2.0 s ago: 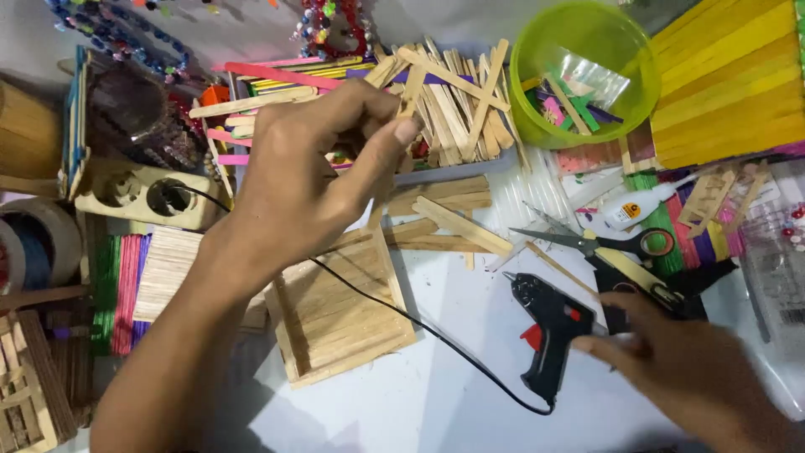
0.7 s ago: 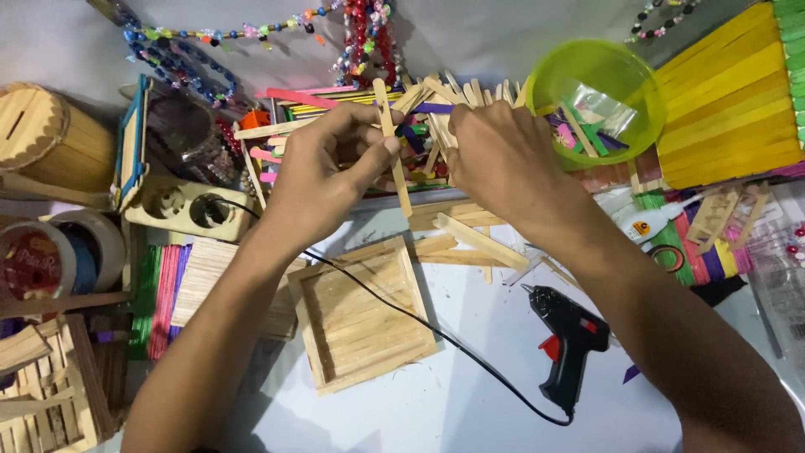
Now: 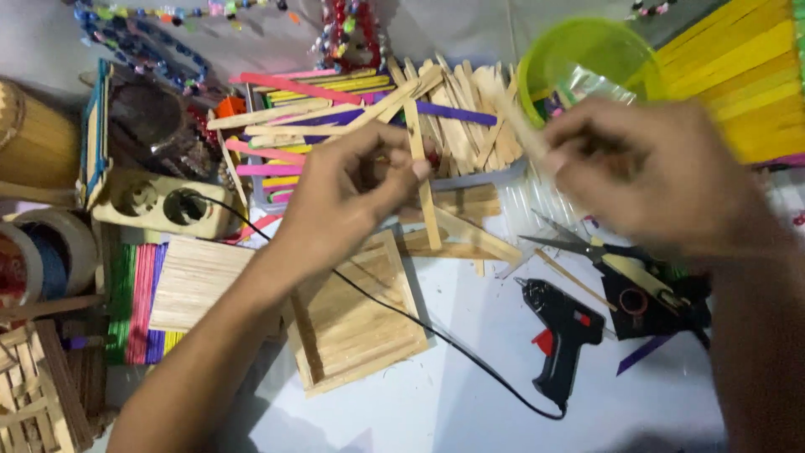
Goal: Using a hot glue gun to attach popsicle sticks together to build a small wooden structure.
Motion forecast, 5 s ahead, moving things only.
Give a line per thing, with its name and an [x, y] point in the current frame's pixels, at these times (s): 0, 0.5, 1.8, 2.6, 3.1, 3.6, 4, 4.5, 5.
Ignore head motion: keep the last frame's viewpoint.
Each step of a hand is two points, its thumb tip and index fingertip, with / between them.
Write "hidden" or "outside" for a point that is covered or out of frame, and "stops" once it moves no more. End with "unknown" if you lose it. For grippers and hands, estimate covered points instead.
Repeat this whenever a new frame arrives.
wooden popsicle stick with dark knot: [423, 174] [476, 227] [490, 255] [486, 252] [486, 252] [491, 262] [496, 271] [520, 238] [499, 198]
pale plain wooden popsicle stick: [536, 148] [499, 219] [513, 236] [512, 233] [514, 229] [516, 248] [528, 246] [549, 219] [564, 218]
left hand: [425, 174]/[425, 168] [481, 232]/[475, 217] [497, 262]/[493, 254] [494, 256]/[489, 248] [494, 257]/[488, 245] [502, 271]/[499, 262] [509, 279]/[509, 267] [508, 264]/[512, 261] [489, 242]/[495, 228]
right hand: [557, 180]/[542, 169] [497, 263]/[503, 253] [505, 281]/[510, 278] [502, 280]/[498, 276] [501, 278]/[502, 278] [507, 290]/[511, 280] [518, 245]/[525, 253] [548, 205]/[554, 221] [564, 199]/[573, 206]

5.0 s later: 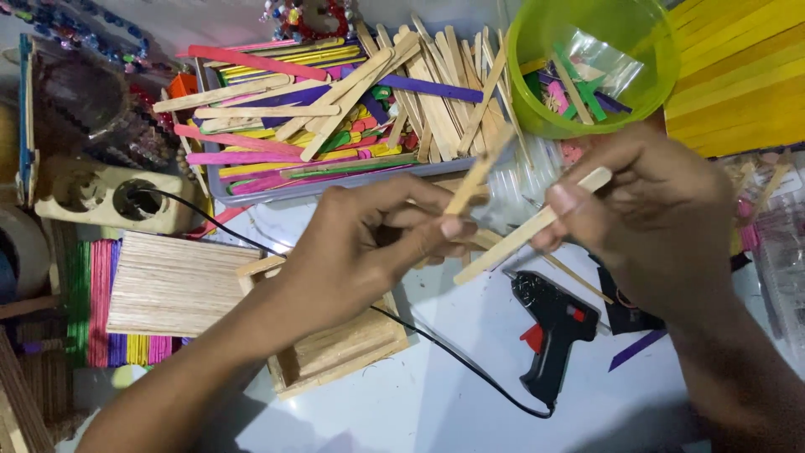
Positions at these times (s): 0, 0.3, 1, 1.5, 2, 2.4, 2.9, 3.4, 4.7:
wooden popsicle stick with dark knot: [472, 186] [492, 223] [491, 235] [490, 237] [478, 238] [488, 227] [481, 219] stops
pale plain wooden popsicle stick: [533, 225] [505, 235] [507, 240] [502, 243] [493, 243] [501, 232] stops
left hand: [460, 239]/[468, 221] [476, 254]/[487, 240] [481, 264]/[503, 262] [481, 266]/[483, 272] [474, 268]/[470, 265] [478, 262]/[484, 227] [473, 245]/[478, 197] [477, 246]/[485, 194] [479, 253]/[483, 196]
right hand: [549, 184]/[560, 193] [524, 200]/[524, 176] [527, 191]/[523, 165] [517, 198]/[518, 189] [508, 204]/[511, 195] [515, 196]/[516, 185] [507, 207]/[525, 149] [515, 200]/[537, 144] [515, 196]/[534, 148]

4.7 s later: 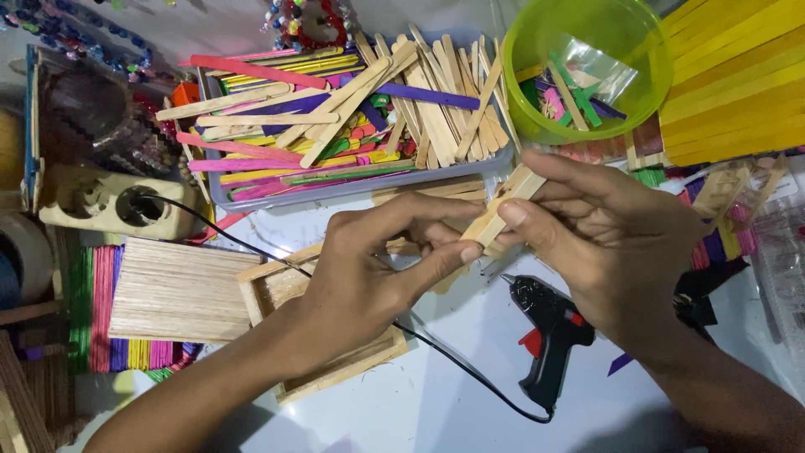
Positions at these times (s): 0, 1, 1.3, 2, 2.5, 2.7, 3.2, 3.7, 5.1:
wooden popsicle stick with dark knot: [482, 224] [480, 220] [483, 224] [450, 185] [445, 187] [437, 180] [381, 145] [399, 162] [446, 205]
pale plain wooden popsicle stick: [494, 232] [494, 227] [496, 229] [464, 192] [462, 192] [454, 184] [402, 151] [419, 169] [460, 212]
black hot glue gun with red trigger: [552, 327] [552, 327] [552, 327] [552, 327] [545, 338] [555, 341] [601, 370] [659, 227] [572, 295]
left hand: [474, 258]/[478, 202] [470, 257]/[475, 200] [472, 260]/[480, 206] [440, 230]/[436, 172] [444, 228]/[428, 165] [440, 222]/[418, 162] [393, 198]/[351, 130] [404, 213]/[378, 149] [434, 249]/[432, 199]
right hand: [510, 201]/[528, 154] [577, 165]/[568, 131] [555, 179]/[548, 158] [597, 321]/[603, 291] [531, 363]/[572, 307] [549, 369]/[581, 310] [585, 391]/[649, 315] [656, 266]/[714, 124] [563, 301]/[591, 256]

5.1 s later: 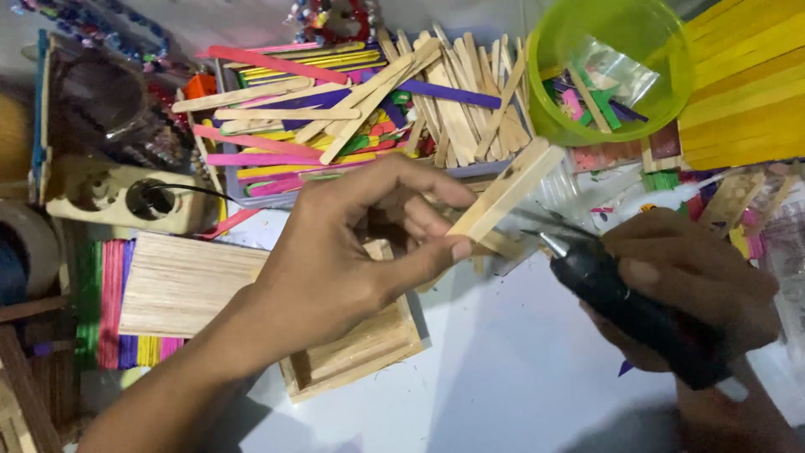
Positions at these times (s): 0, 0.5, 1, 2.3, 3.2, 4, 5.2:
wooden popsicle stick with dark knot: [482, 208] [499, 235] [504, 242] [512, 252] [510, 254] [504, 257] [511, 271]
pale plain wooden popsicle stick: [497, 215] [511, 242] [518, 250] [526, 258] [522, 262] [517, 264] [522, 278]
black hot glue gun with red trigger: [635, 308] [618, 312] [624, 313] [643, 308] [642, 309] [644, 301] [693, 275]
left hand: [469, 254]/[467, 202] [486, 266]/[495, 231] [487, 274]/[495, 246] [496, 284]/[502, 250] [493, 289]/[502, 255] [490, 287]/[502, 264] [500, 293]/[522, 262]
right hand: [590, 304]/[629, 261] [577, 289]/[592, 259] [553, 312]/[575, 269] [580, 314]/[609, 268] [585, 313]/[615, 284] [573, 291]/[613, 260] [575, 245]/[580, 238]

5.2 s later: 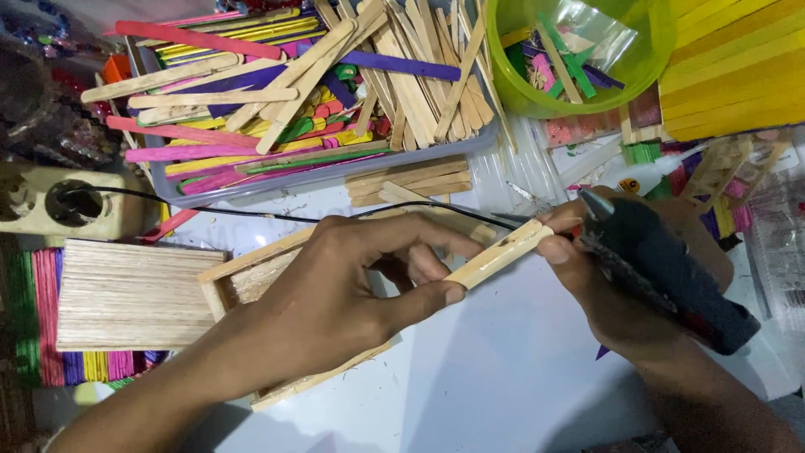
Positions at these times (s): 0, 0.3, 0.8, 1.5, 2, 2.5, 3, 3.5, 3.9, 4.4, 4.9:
wooden popsicle stick with dark knot: [474, 264] [476, 263] [478, 261] [478, 263] [470, 250] [456, 243] [458, 247] [458, 246] [458, 248] [459, 253] [457, 256]
pale plain wooden popsicle stick: [485, 272] [488, 270] [489, 269] [488, 270] [482, 258] [471, 252] [472, 256] [473, 255] [472, 258] [473, 263] [471, 265]
black hot glue gun with red trigger: [662, 268] [665, 267] [663, 261] [658, 265] [670, 266] [571, 312] [570, 322] [562, 324] [592, 296] [583, 296] [606, 285]
left hand: [458, 291]/[482, 257] [461, 291]/[479, 250] [467, 293]/[481, 249] [465, 292]/[482, 251] [455, 283]/[473, 238] [442, 278]/[453, 228] [442, 284]/[454, 234] [439, 282]/[455, 232] [440, 285]/[453, 234] [439, 292]/[453, 239] [437, 292]/[455, 240]
right hand: [544, 233]/[550, 225] [545, 225]/[555, 216] [550, 223]/[557, 213] [543, 222]/[549, 215] [556, 233]/[552, 216] [540, 352]/[534, 281] [526, 356]/[542, 291] [519, 358]/[539, 287] [539, 327]/[564, 250] [517, 310]/[560, 248] [534, 300]/[562, 235]

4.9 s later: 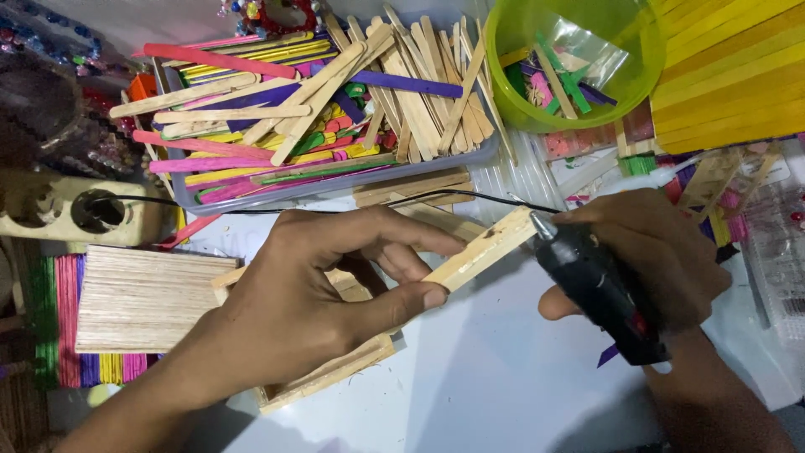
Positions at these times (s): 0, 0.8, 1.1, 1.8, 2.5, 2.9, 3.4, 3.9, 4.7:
pale plain wooden popsicle stick: [470, 269] [469, 264] [467, 262] [467, 261] [466, 260] [466, 260] [462, 255] [477, 279] [479, 275]
black hot glue gun with red trigger: [599, 289] [556, 309] [543, 318] [548, 314] [586, 292] [582, 293] [577, 294] [655, 278] [660, 270]
left hand: [439, 294]/[456, 245] [439, 293]/[453, 240] [437, 289]/[450, 239] [436, 286]/[451, 240] [434, 287]/[450, 239] [434, 286]/[451, 238] [432, 283]/[448, 235] [444, 300]/[470, 262] [448, 295]/[473, 259]
right hand: [532, 304]/[557, 242] [490, 318]/[526, 263] [482, 320]/[519, 265] [484, 313]/[524, 260] [518, 301]/[553, 247] [514, 296]/[553, 251] [520, 297]/[555, 251] [555, 247]/[559, 228] [544, 236]/[540, 258]

